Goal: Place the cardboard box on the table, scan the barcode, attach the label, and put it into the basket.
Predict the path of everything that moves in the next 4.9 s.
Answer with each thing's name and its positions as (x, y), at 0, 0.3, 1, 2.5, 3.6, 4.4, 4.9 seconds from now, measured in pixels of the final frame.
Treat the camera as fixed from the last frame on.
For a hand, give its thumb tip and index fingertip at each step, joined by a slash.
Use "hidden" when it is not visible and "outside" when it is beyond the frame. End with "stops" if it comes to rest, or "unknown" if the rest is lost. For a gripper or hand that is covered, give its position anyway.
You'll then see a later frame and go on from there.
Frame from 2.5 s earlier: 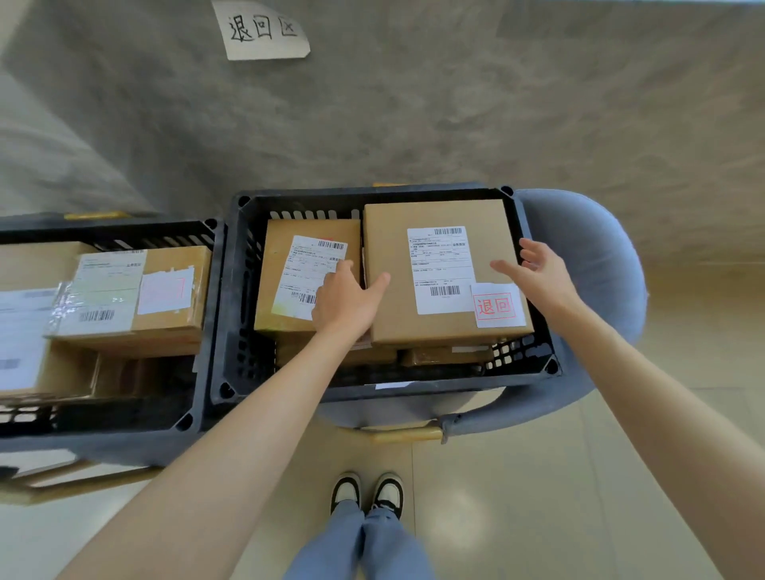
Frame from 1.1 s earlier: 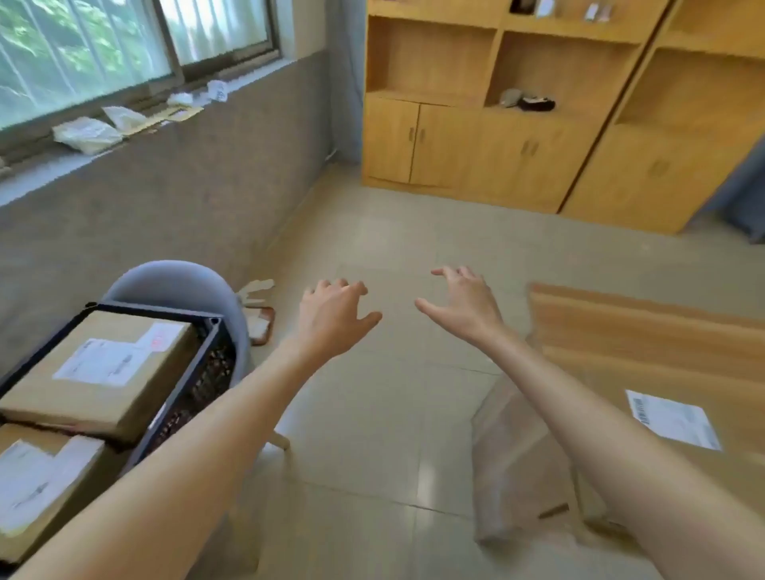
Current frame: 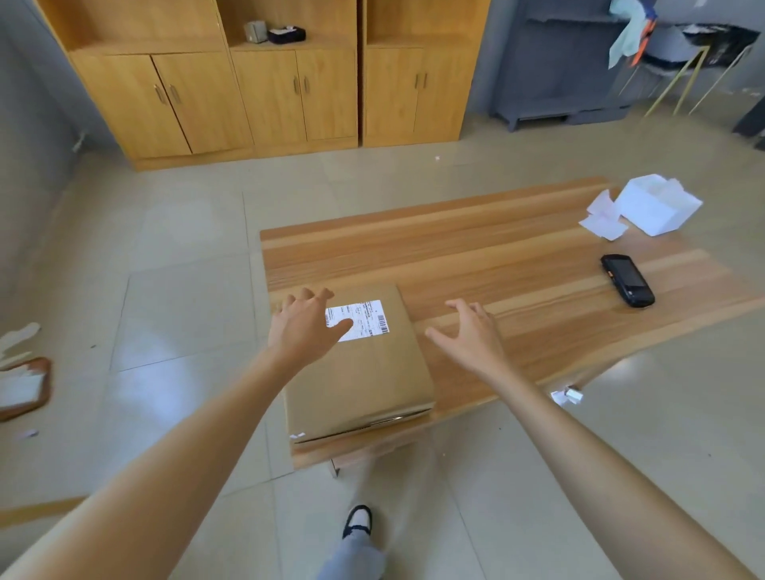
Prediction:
cardboard box with shipping label: (356, 362) (355, 362) (364, 354) (511, 276) (507, 266) (523, 252) (528, 251)
left hand: (350, 318)/(330, 290) (333, 339)/(280, 318) (345, 334)/(294, 324) (505, 266)/(456, 270) (493, 278)/(456, 289) (517, 270)/(468, 267) (515, 270)/(463, 268)
right hand: (427, 328)/(447, 302) (390, 342)/(422, 314) (379, 329)/(421, 310) (532, 258)/(541, 246) (513, 237)/(504, 226) (548, 248)/(552, 244) (609, 271)/(622, 264)

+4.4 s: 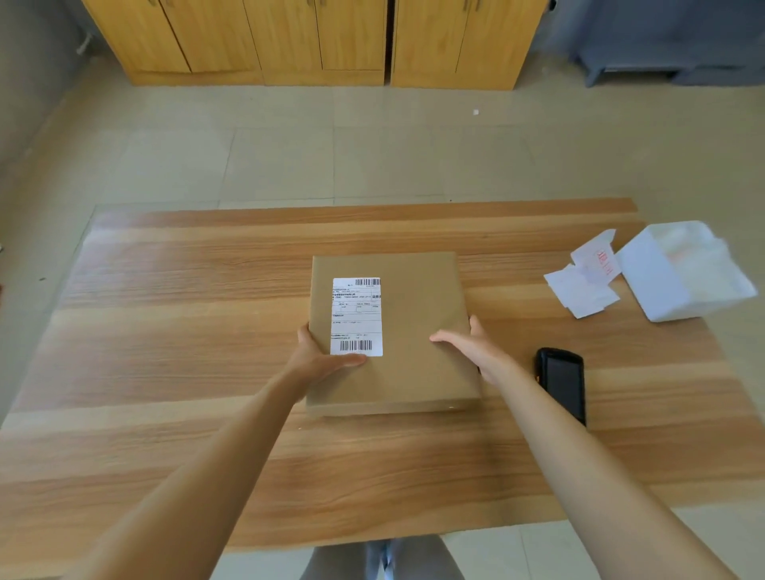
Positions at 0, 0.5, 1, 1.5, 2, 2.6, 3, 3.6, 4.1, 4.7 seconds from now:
black handheld barcode scanner: (562, 383) (560, 391) (558, 391) (522, 361) (425, 358) (386, 409) (426, 365) (521, 384) (515, 402) (504, 412)
left hand: (364, 362)/(318, 328) (367, 358)/(311, 329) (371, 358)/(312, 330) (381, 383)/(308, 335) (381, 386)/(308, 336) (363, 382)/(310, 335) (381, 390)/(308, 336) (379, 388)/(308, 335) (379, 390)/(308, 336) (370, 358)/(309, 310)
right hand: (428, 336)/(462, 317) (527, 385)/(560, 374) (535, 411)/(597, 396) (504, 366)/(498, 365) (407, 384)/(410, 372) (367, 443)/(388, 416) (403, 392)/(423, 378) (498, 399)/(511, 390) (492, 432)/(504, 417) (484, 362)/(502, 345)

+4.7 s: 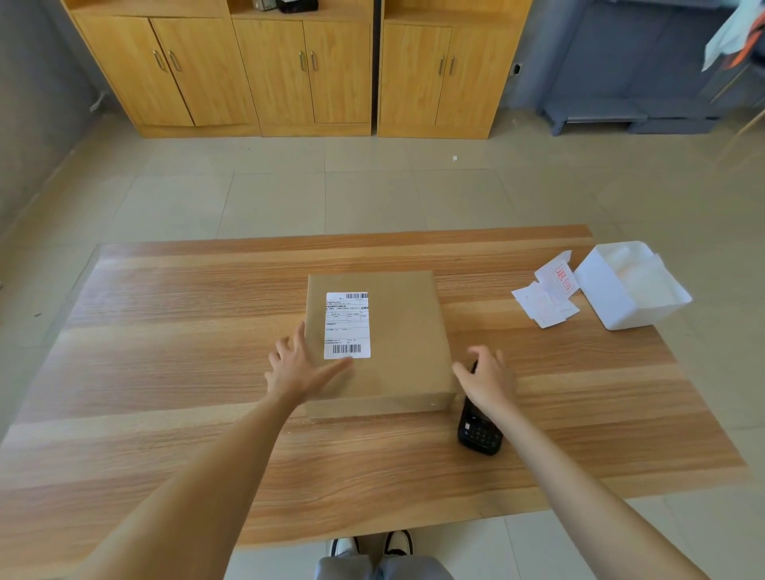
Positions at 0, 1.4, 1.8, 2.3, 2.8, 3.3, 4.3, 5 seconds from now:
white sticker label with red characters: (558, 275) (558, 275) (558, 275) (554, 275) (573, 264) (584, 255) (581, 256) (569, 246)
left hand: (353, 359)/(299, 320) (539, 302)/(516, 292) (537, 302)/(514, 294) (529, 301)/(508, 293) (571, 263)/(546, 254) (584, 240)/(577, 232) (583, 228)/(581, 230) (566, 219)/(566, 219)
right hand: (455, 361)/(471, 347) (602, 310)/(598, 301) (571, 295)/(573, 278) (553, 295)/(563, 264) (571, 282)/(569, 251) (586, 246)/(583, 229) (584, 230)/(582, 245) (583, 246)/(576, 230)

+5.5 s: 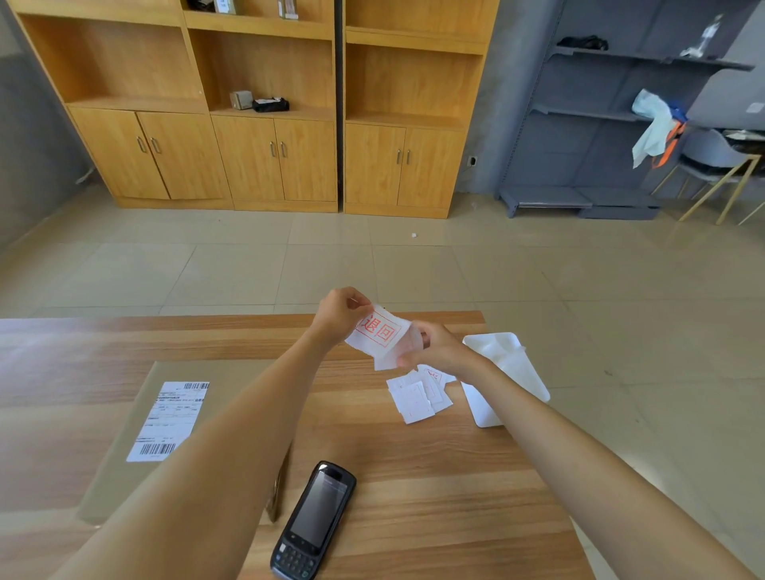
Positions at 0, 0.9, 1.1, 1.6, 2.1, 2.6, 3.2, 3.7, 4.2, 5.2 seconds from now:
white sticker label with red characters: (378, 330) (375, 308) (369, 302) (362, 303) (363, 283) (365, 279) (417, 317) (422, 326) (366, 356) (210, 452)
translucent label backing paper: (400, 350) (404, 342) (397, 341) (404, 340) (402, 333) (419, 338) (504, 369) stops
left hand: (367, 307)/(369, 308) (354, 288)/(353, 290) (345, 287)/(344, 288) (338, 289)/(338, 290) (339, 282)/(339, 283) (341, 274)/(344, 279) (397, 304)/(397, 309) (403, 313)/(403, 315) (348, 361)/(344, 346) (194, 445)/(173, 439)
right hand: (397, 362)/(391, 340) (410, 334)/(413, 352) (414, 337)/(425, 351) (419, 336)/(428, 350) (416, 330)/(420, 348) (436, 333)/(437, 348) (523, 359)/(517, 375) (478, 332)/(495, 326) (386, 349)/(386, 348) (244, 440)/(248, 437)

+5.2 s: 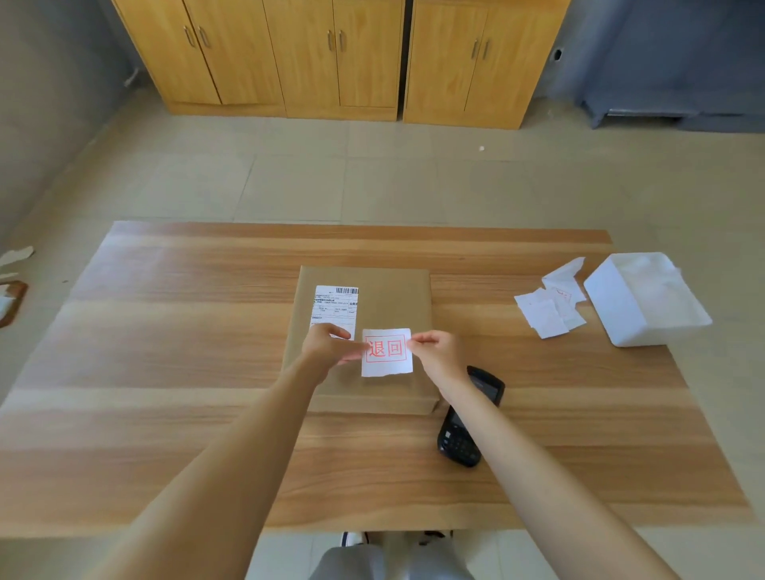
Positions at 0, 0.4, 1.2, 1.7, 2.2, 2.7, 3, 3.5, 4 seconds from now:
cardboard box with shipping label: (362, 338) (362, 338) (362, 338) (362, 338) (362, 338) (363, 337) (361, 337) (317, 305) (146, 420)
white sticker label with red characters: (386, 352) (384, 358) (386, 364) (386, 365) (386, 365) (386, 365) (386, 365) (358, 332) (208, 437)
left hand: (367, 344)/(348, 338) (362, 355)/(346, 343) (363, 347)/(353, 331) (375, 383)/(366, 372) (357, 359)/(341, 335) (327, 331)/(305, 339) (324, 329)/(315, 340) (269, 307)/(263, 322) (62, 468)/(75, 476)
right hand: (411, 344)/(411, 341) (404, 348)/(402, 345) (406, 344)/(419, 326) (379, 373)/(394, 355) (402, 357)/(427, 326) (411, 326)/(435, 340) (409, 327)/(433, 340) (372, 282)/(384, 285) (201, 359)/(226, 352)

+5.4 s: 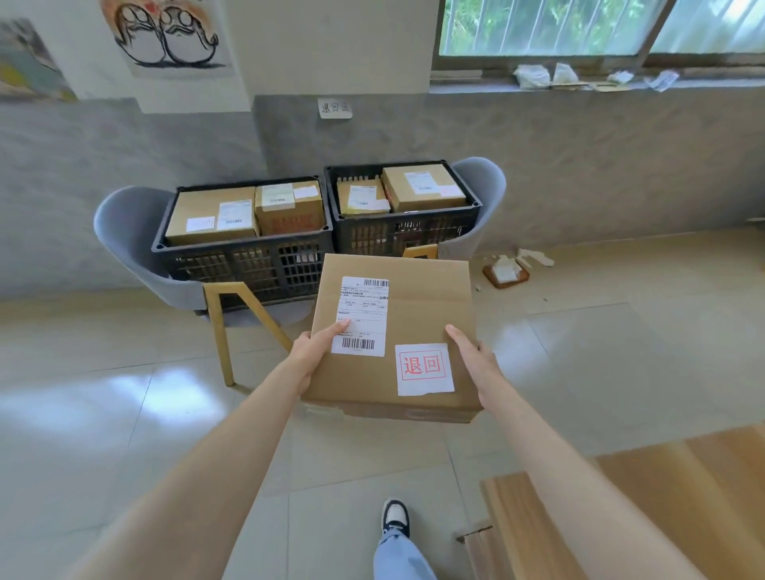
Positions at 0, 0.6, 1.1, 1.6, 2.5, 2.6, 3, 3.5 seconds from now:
cardboard box with shipping label: (392, 335) (373, 235) (370, 188) (392, 172) (424, 165) stops
white sticker label with red characters: (424, 368) (399, 244) (382, 190) (403, 170) (441, 160) stops
left hand: (347, 317)/(330, 334) (338, 219)/(326, 242) (339, 172)/(328, 193) (365, 153)/(356, 177) (404, 156)/(390, 178) (407, 152)/(392, 180) (406, 163)/(390, 182) (405, 159)/(390, 180)
right hand: (448, 324)/(456, 336) (413, 216)/(426, 233) (401, 173)/(415, 194) (418, 159)/(428, 177) (445, 153)/(450, 168) stops

